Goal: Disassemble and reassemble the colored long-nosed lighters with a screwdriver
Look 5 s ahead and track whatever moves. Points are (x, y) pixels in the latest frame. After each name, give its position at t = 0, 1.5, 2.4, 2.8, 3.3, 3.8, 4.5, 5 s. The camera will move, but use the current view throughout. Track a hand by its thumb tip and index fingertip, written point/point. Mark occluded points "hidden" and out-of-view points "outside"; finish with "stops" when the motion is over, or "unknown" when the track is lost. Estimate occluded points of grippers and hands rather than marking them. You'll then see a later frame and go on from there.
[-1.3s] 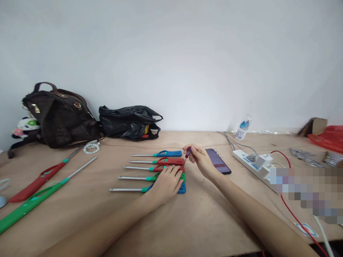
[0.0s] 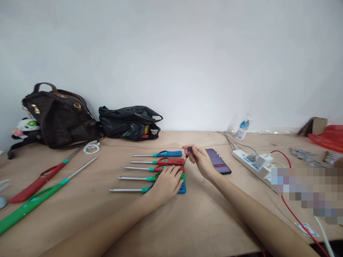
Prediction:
small purple-handled screwdriver: (188, 153) (188, 153) (186, 154) (187, 154) (188, 154) (195, 158) (203, 162) (197, 156)
right hand: (192, 145)/(185, 149) (190, 147)/(187, 148) (185, 153)/(187, 151) (186, 151)/(189, 149) (187, 151)/(186, 150) (180, 165)/(182, 166) (187, 165)/(182, 165) (194, 166)/(195, 171)

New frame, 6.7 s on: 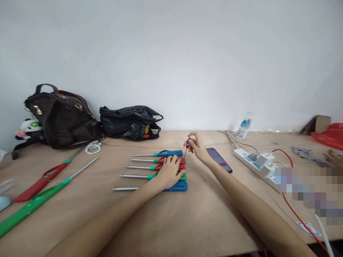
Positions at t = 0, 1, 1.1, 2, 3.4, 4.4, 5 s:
right hand: (188, 139)/(188, 138) (184, 144)/(184, 144) (183, 145)/(186, 146) (184, 146)/(182, 145) (186, 141)/(184, 139) (189, 137)/(185, 141) (189, 137)/(185, 142)

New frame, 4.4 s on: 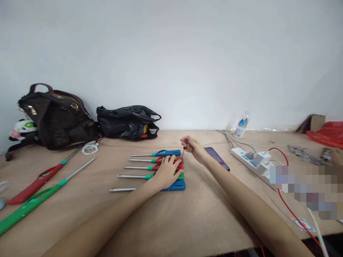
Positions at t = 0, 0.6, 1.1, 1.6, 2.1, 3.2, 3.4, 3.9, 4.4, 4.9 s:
right hand: (187, 137)/(183, 141) (187, 136)/(183, 141) (187, 136)/(186, 140) (187, 136)/(185, 141) (187, 136)/(183, 140) (183, 139)/(182, 142) (181, 141)/(180, 141) (182, 140)/(181, 143) (183, 139)/(179, 141) (183, 144)/(181, 143)

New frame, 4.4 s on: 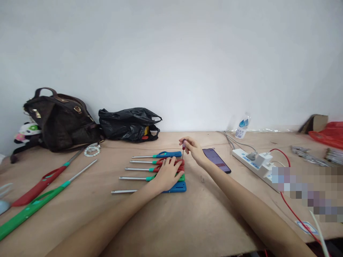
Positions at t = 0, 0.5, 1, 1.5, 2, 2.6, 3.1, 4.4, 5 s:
small purple-handled screwdriver: (183, 148) (185, 146) hidden hidden hidden (200, 155) hidden (188, 141) (190, 160)
left hand: (183, 171)/(183, 163) (183, 171)/(182, 160) (183, 170)/(181, 159) (183, 170)/(181, 160) (183, 171)/(180, 165) (183, 171)/(180, 165) (184, 171)/(181, 164) (177, 161)/(179, 155) (177, 162)/(179, 156)
right hand: (184, 140)/(180, 142) (184, 146)/(182, 145) (181, 160)/(182, 160) unknown

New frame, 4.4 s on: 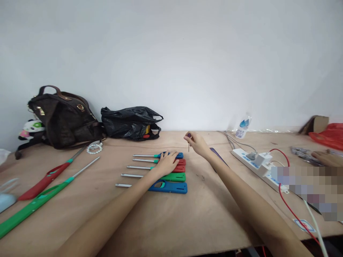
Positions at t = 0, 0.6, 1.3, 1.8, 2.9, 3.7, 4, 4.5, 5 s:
small purple-handled screwdriver: (189, 140) (190, 158) (186, 139) (184, 142) stops
right hand: (184, 137)/(185, 140) (191, 162)/(191, 166) (183, 138)/(183, 141) (181, 139)/(183, 142) (183, 141)/(182, 140) (184, 140)/(183, 140) (185, 140)/(184, 140) (183, 140)/(182, 139) (179, 138)/(176, 138)

